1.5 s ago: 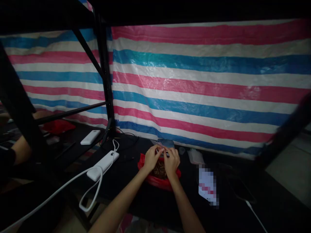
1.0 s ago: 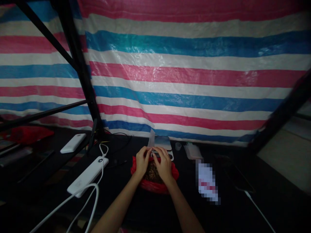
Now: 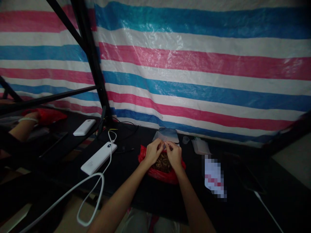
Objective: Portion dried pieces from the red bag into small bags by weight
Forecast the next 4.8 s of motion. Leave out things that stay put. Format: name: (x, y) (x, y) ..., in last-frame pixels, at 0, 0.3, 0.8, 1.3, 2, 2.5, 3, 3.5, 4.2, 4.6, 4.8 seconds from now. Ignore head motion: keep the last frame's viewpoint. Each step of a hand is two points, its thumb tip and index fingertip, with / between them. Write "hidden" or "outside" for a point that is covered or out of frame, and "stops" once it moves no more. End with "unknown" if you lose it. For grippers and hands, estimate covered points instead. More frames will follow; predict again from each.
small clear zip bag: (160, 138) (160, 139) (162, 141) (162, 145) (161, 144) (141, 130) (141, 136) (147, 139) stops
small clear plastic scoop cup: (186, 140) (186, 140) (186, 140) (186, 140) (186, 140) (187, 140) (180, 145) (168, 155) (160, 159) (159, 158) (163, 152)
left hand: (163, 144)/(163, 148) (159, 143)/(158, 146) (162, 147)/(164, 140) (167, 153)/(166, 140) (164, 148)/(164, 138) (144, 131)/(143, 126) (146, 135)/(144, 132) (151, 139)/(150, 138) (151, 138)/(152, 137) (151, 137)/(151, 136) (150, 137)/(150, 134)
right hand: (166, 143)/(163, 143) (167, 144)/(166, 144) (167, 143)/(168, 145) (166, 143)/(165, 143) (163, 145)/(163, 145) (185, 141)/(192, 134) (179, 147)/(178, 139) (171, 160)/(165, 156) (158, 164)/(154, 157) (159, 162)/(158, 154) (163, 157)/(162, 149)

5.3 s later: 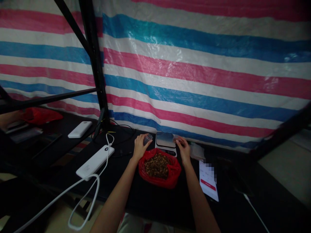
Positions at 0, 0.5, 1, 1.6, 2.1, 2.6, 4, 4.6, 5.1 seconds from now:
small clear zip bag: (148, 138) (158, 134) (165, 136) (165, 135) (169, 136) (166, 140) stops
small clear plastic scoop cup: (175, 140) (178, 138) (172, 133) (169, 131) (179, 139) (174, 150) (153, 166) (164, 148) (181, 143)
left hand: (151, 141)/(150, 135) (161, 135)/(160, 130) (168, 140)/(167, 133) (168, 139)/(166, 133) (172, 138)/(171, 132) (155, 165)/(156, 150) (139, 159)/(143, 163) (144, 164)/(143, 154) (147, 169)/(150, 160)
right hand: (178, 141)/(179, 137) (180, 140)/(181, 135) (172, 136)/(171, 130) (171, 134)/(166, 132) (179, 144)/(180, 136) (175, 152)/(175, 145) (155, 168)/(150, 162) (168, 151)/(166, 145) (181, 145)/(183, 140)

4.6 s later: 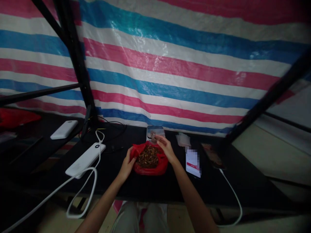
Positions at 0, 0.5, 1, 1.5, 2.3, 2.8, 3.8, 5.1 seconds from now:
small clear plastic scoop cup: (154, 138) (169, 133) (170, 133) (169, 132) (161, 127) (155, 127) (165, 153) (147, 158)
left hand: (136, 156)/(135, 147) (139, 159)/(142, 151) (153, 128)/(153, 125) (164, 135)/(164, 129) (151, 130)/(153, 125) (153, 132)/(153, 126) (157, 139)/(156, 127) (132, 152)/(133, 152)
right hand: (158, 141)/(156, 136) (169, 135)/(171, 131) (172, 134)/(172, 130) (170, 134)/(171, 131) (164, 129)/(164, 124) (156, 128)/(152, 124) (167, 158)/(166, 151) (149, 162)/(143, 157)

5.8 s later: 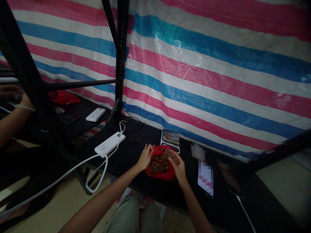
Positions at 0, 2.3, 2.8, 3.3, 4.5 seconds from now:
small clear zip bag: (171, 137) (171, 137) (175, 136) (179, 138) (180, 138)
small clear plastic scoop cup: (168, 154) (187, 142) (186, 141) (185, 140) (188, 139)
right hand: (169, 158)/(169, 150) (191, 144)/(188, 141) (190, 143)/(187, 140) (190, 142)/(188, 139) (190, 142)/(191, 137)

